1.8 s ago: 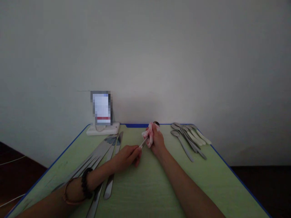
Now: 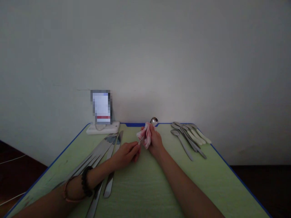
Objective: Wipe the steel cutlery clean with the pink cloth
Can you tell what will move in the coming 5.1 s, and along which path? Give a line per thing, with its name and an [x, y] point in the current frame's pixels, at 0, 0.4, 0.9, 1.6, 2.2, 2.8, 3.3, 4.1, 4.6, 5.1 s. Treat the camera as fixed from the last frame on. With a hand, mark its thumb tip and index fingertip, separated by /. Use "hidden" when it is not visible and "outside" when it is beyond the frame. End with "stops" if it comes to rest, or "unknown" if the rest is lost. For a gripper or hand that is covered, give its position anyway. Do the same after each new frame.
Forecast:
steel spoon: [145, 133] [144, 131] [144, 130] [144, 128] [144, 126] [143, 126] [142, 126] [139, 141] [140, 140] [139, 138]
pink and white cloth: [145, 134] [144, 135] [143, 135] [143, 136] [142, 137] [141, 138] [141, 139] [144, 136] [148, 133] [146, 136]
right hand: [150, 123]/[144, 127] [147, 124]/[141, 129] [143, 126]/[139, 130] [139, 131]/[138, 130] [137, 133]/[138, 129] [136, 134]/[136, 131] [138, 132]/[138, 136] [143, 126]/[141, 129] [146, 126]/[145, 123] [145, 126]/[140, 132]

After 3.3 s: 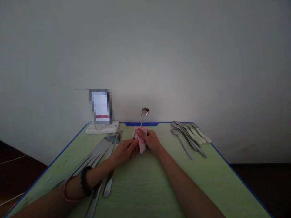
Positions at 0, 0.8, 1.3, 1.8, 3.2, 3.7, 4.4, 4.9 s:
steel spoon: [141, 125] [138, 140] [139, 139] [138, 137] [141, 137] [136, 136] [135, 140] [132, 140]
pink and white cloth: [140, 138] [143, 135] [148, 133] [146, 135] [148, 132] [147, 133] [145, 134] [145, 139]
left hand: [139, 140]/[136, 152] [140, 145]/[138, 153] [138, 144]/[139, 149] [139, 142]/[139, 150] [140, 142]/[142, 147] [136, 139]/[138, 136] [133, 137]/[130, 151] [129, 133]/[129, 144]
right hand: [137, 131]/[137, 136] [143, 125]/[140, 128] [145, 125]/[144, 122] [144, 125]/[140, 131] [150, 122]/[147, 125] unknown

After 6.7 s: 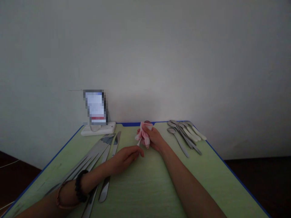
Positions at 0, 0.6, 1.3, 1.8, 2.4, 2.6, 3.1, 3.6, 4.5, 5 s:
steel spoon: [140, 141] [141, 143] [136, 132] [137, 127] [173, 127] [177, 131] stops
pink and white cloth: [144, 133] [145, 132] [143, 133] [137, 141] [139, 139] stops
left hand: [137, 153]/[142, 158] [135, 157]/[141, 164] [128, 143]/[130, 147] [128, 142]/[130, 147] [136, 143]/[138, 145] [137, 145]/[138, 147] [138, 146]/[139, 148] [138, 147]/[139, 148] stops
right hand: [143, 124]/[140, 130] [147, 122]/[144, 124] [143, 124]/[139, 127] [139, 128]/[139, 127] [166, 128]/[168, 136] [176, 135]/[177, 140] stops

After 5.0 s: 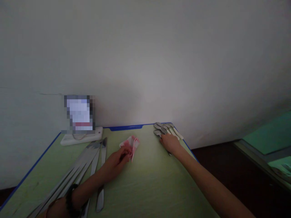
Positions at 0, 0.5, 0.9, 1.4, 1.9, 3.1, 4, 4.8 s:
steel table knife: [102, 168] [102, 168] [102, 168] [102, 168] [102, 168] [102, 168] [88, 179] [87, 180]
left hand: [130, 155]/[131, 156] [130, 155]/[131, 156] [128, 156]/[129, 158] [106, 165]/[106, 150] [101, 173]/[104, 155] [94, 178]/[95, 157] [94, 175]/[99, 156] [92, 171]/[96, 155]
right hand: [162, 139]/[162, 140] [163, 138]/[164, 137] [140, 148]/[139, 141] [131, 147]/[129, 143] [131, 150]/[130, 145] stops

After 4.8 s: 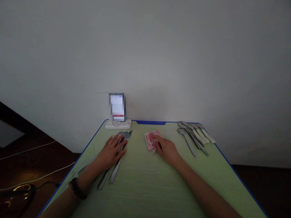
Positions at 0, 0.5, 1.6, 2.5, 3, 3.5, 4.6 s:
pink and white cloth: [152, 140] [155, 142] [169, 132] [162, 134] [160, 137] [156, 136] [161, 133]
steel table knife: [121, 155] [137, 153] [146, 142] [150, 142] [152, 143] [153, 142] [158, 145]
left hand: [125, 151]/[127, 140] [141, 153]/[143, 142] [144, 146]/[144, 145] [149, 147]/[149, 149] [150, 148]/[151, 155] [151, 145]/[151, 155] [153, 153]/[151, 156]
right hand: [155, 142]/[153, 138] [159, 141]/[160, 138] [171, 133]/[173, 132] [164, 133]/[164, 129] [175, 130]/[159, 131] [160, 134]/[157, 134] [164, 130]/[161, 131]

